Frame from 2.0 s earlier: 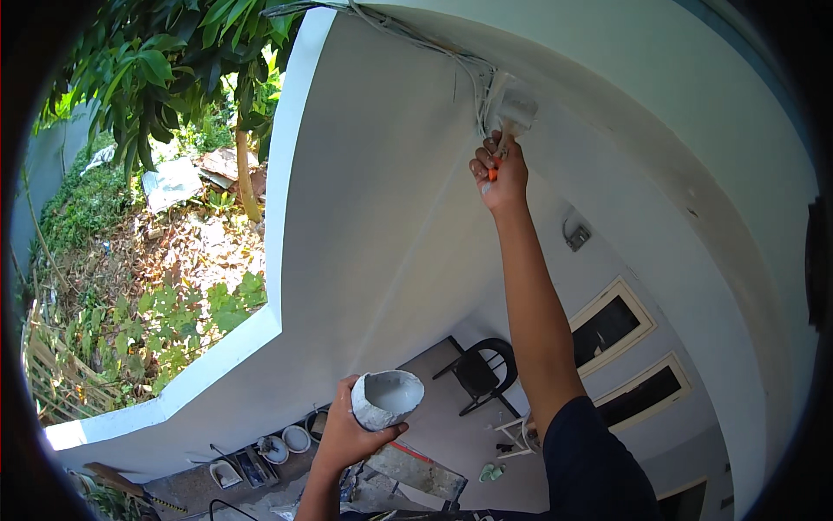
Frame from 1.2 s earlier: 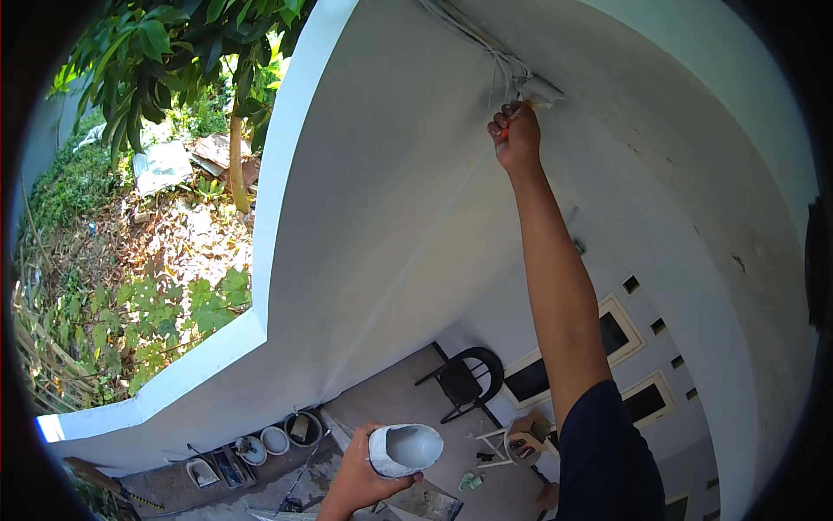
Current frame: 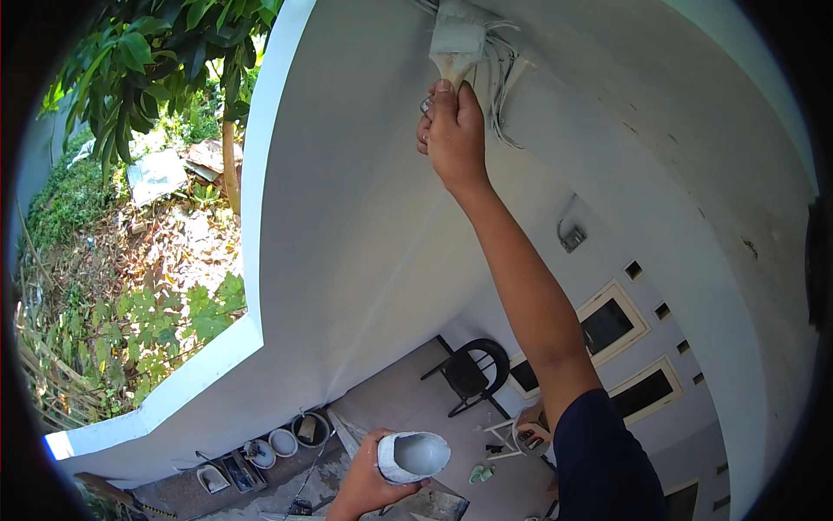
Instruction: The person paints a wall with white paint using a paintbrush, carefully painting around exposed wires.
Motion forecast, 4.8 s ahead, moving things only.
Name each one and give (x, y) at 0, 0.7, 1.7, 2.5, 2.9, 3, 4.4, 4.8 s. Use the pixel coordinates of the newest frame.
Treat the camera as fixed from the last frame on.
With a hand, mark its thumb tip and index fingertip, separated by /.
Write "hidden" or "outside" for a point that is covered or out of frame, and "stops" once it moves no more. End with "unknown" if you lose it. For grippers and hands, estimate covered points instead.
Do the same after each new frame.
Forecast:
paintbrush with orange-tipped handle: (453, 72) (537, 113) (539, 119) (500, 68) (446, 46) (376, 33) (364, 56) (498, 85)
left hand: (430, 486)/(396, 438) (425, 482)/(394, 438) (431, 489)/(404, 442) (440, 483)/(411, 436) (425, 488)/(392, 440) (422, 489)/(390, 441) (417, 496)/(381, 447) (426, 499)/(392, 452)
right hand: (441, 83)/(430, 97) (524, 115)/(514, 122) (527, 123)/(516, 130) (493, 85)/(491, 91) (429, 53)/(408, 66) (372, 44)/(350, 70) (363, 73)/(367, 96) (485, 95)/(473, 108)

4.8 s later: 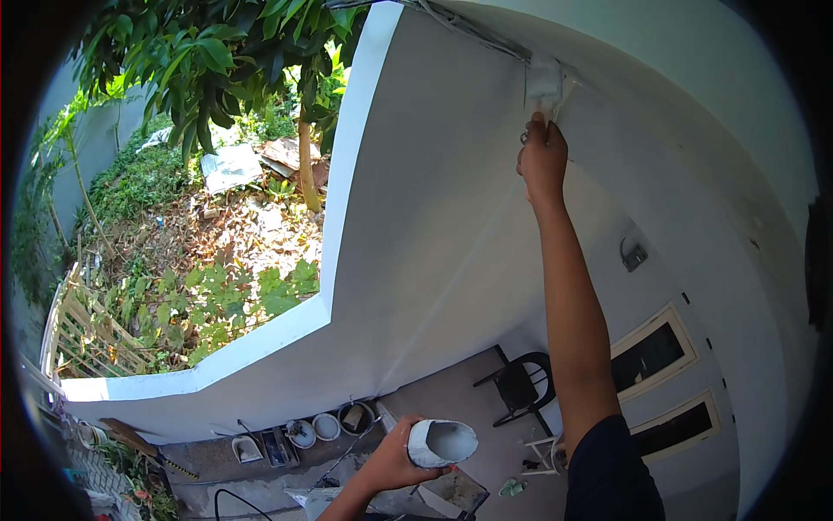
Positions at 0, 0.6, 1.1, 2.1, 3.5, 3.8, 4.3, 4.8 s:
paintbrush with orange-tipped handle: (544, 104) (456, 97) (400, 77) (459, 74) (583, 126) (524, 91) (516, 72) (490, 71)
cut plastic container of white paint: (441, 443) (428, 441) (430, 442) (424, 439) (422, 443) (426, 440) stops
left hand: (448, 472)/(428, 423) (436, 470)/(414, 421) (437, 472)/(416, 422) (428, 461)/(415, 421) (424, 464)/(416, 425) (427, 463)/(422, 423) (429, 465)/(423, 425) (436, 465)/(428, 424)
right hand: (532, 113)/(524, 124) (451, 112)/(441, 137) (400, 89)/(404, 114) (458, 91)/(453, 115) (584, 133)/(573, 142) (523, 97)/(515, 119) (507, 86)/(512, 104) (477, 79)/(465, 97)

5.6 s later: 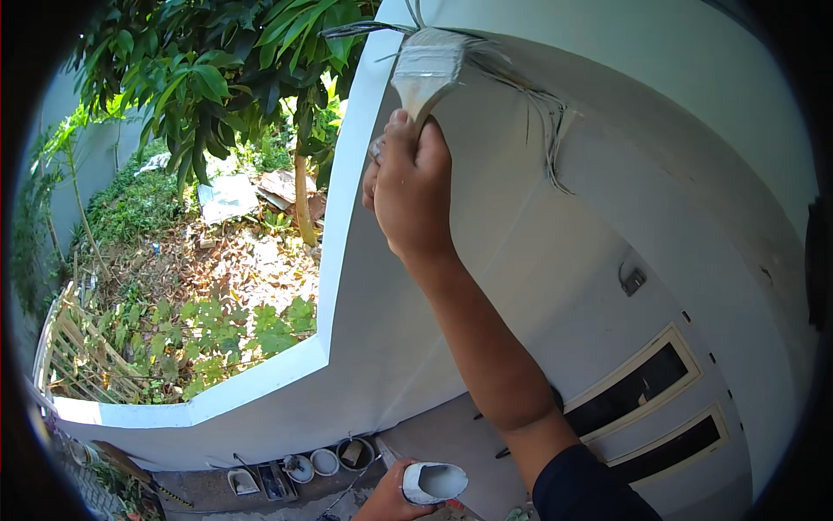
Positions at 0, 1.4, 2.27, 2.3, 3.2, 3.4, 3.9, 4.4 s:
paintbrush with orange-tipped handle: (419, 95) (541, 136) (480, 82) (465, 82) (403, 127) (448, 303) (536, 413) (561, 443)
cut plastic container of white paint: (433, 482) (431, 479) (431, 475) (431, 475) (425, 473) (421, 472) (415, 458) (430, 461)
left hand: (445, 506)/(421, 463) (439, 501)/(416, 460) (438, 501)/(415, 459) (439, 502)/(416, 460) (431, 500)/(410, 455) (428, 499)/(405, 451) (427, 489)/(399, 432) (440, 491)/(411, 433)
right hand: (407, 111)/(394, 136) (519, 139)/(500, 152) (458, 81)/(441, 109) (445, 76)/(428, 106) (382, 161)/(389, 202) (455, 337)/(447, 343) (548, 445)/(551, 430) (609, 438)/(622, 420)

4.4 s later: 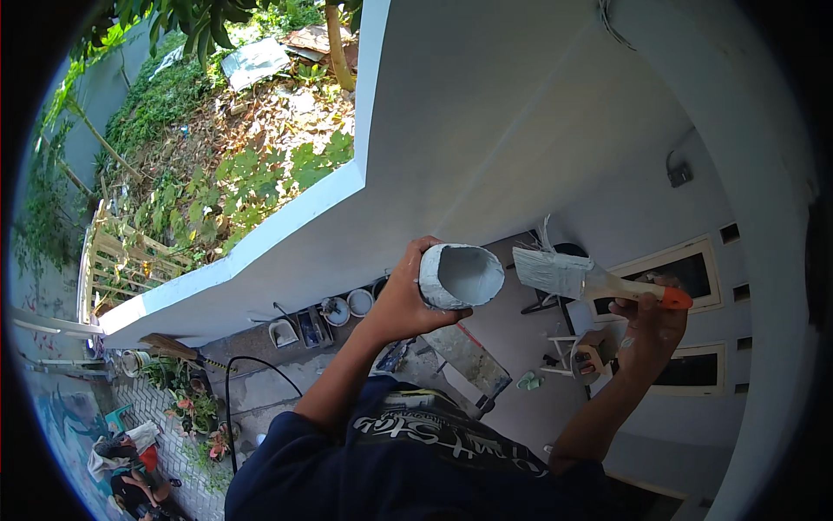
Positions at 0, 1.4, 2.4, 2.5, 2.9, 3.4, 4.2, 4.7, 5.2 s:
paintbrush with orange-tipped handle: (594, 281) (511, 283) (566, 273) (566, 274) (555, 260) (554, 266) (565, 280) (584, 290) (588, 289)
cut plastic container of white paint: (459, 276) (475, 291) (466, 273) (472, 274) (488, 270) (495, 263) (495, 263) (493, 265) (502, 274)
left hand: (465, 313)/(443, 243) (482, 327)/(465, 252) (478, 312)/(458, 238) (484, 314)/(469, 241) (489, 313)/(477, 238) (500, 307)/(482, 236) (497, 301)/(480, 234) (495, 308)/(478, 233) (501, 316)/(491, 239)
right hand: (643, 292)/(656, 280) (534, 289)/(546, 262) (614, 271)/(619, 264) (612, 272)/(621, 262) (583, 281)/(600, 264) (581, 305)/(597, 288) (599, 315)/(612, 301) (607, 319)/(596, 302) (597, 316)/(585, 292)

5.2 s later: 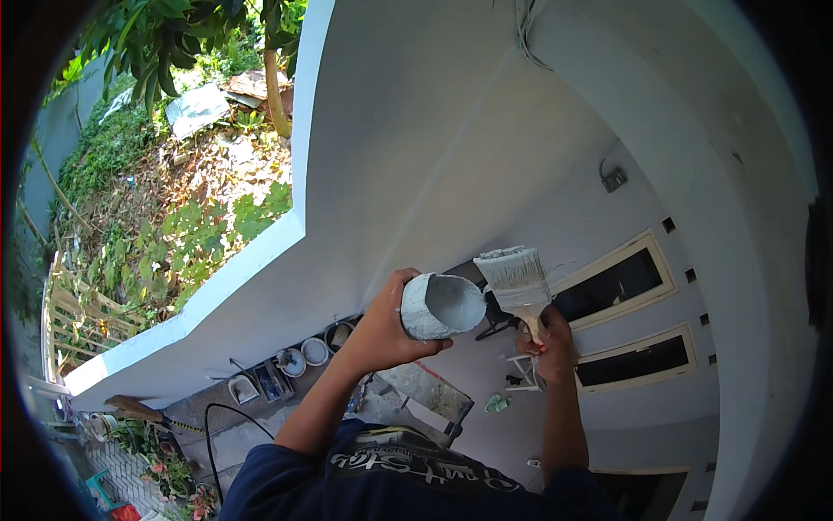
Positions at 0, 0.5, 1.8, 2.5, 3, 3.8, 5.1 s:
paintbrush with orange-tipped handle: (527, 306) (518, 157) (548, 35) (559, 30) (568, 30) (539, 43) (515, 7)
cut plastic container of white paint: (441, 306) (436, 332) (450, 360) stops
left hand: (447, 345)/(426, 276) (441, 352)/(422, 315) (448, 377)/(438, 341) stops
right hand: (540, 329)/(525, 310) (519, 182)/(496, 168) (544, 37)/(543, 40) (552, 34)/(550, 36) (560, 33)/(559, 33) (525, 51)/(525, 48) (496, 17)/(499, 18)

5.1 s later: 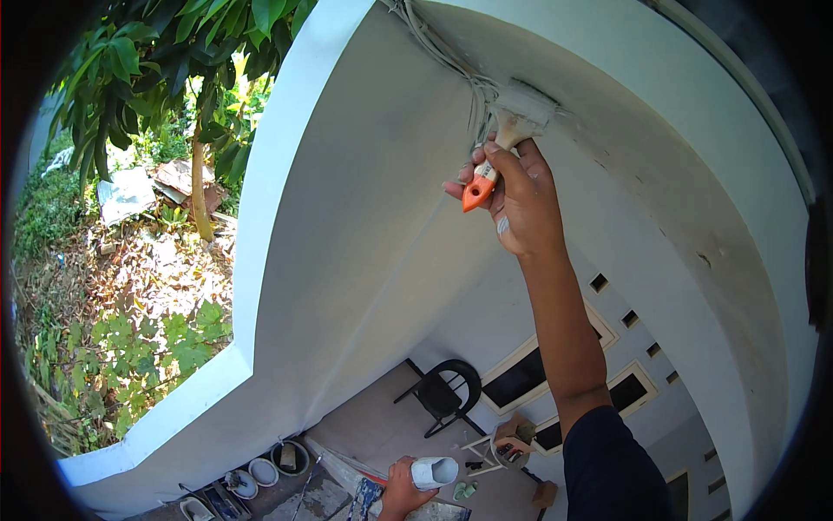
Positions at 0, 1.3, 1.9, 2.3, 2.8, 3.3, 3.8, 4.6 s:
paintbrush with orange-tipped handle: (509, 134) (542, 160) (466, 116) (472, 121) (527, 172) (433, 88) (448, 120) (447, 125)
right hand: (489, 146)/(489, 145) (525, 180)/(530, 178) (436, 137)/(444, 131) (457, 157)/(471, 136) (503, 179)/(509, 182) (397, 94)/(412, 99) (407, 126)/(407, 133) (443, 145)/(420, 156)

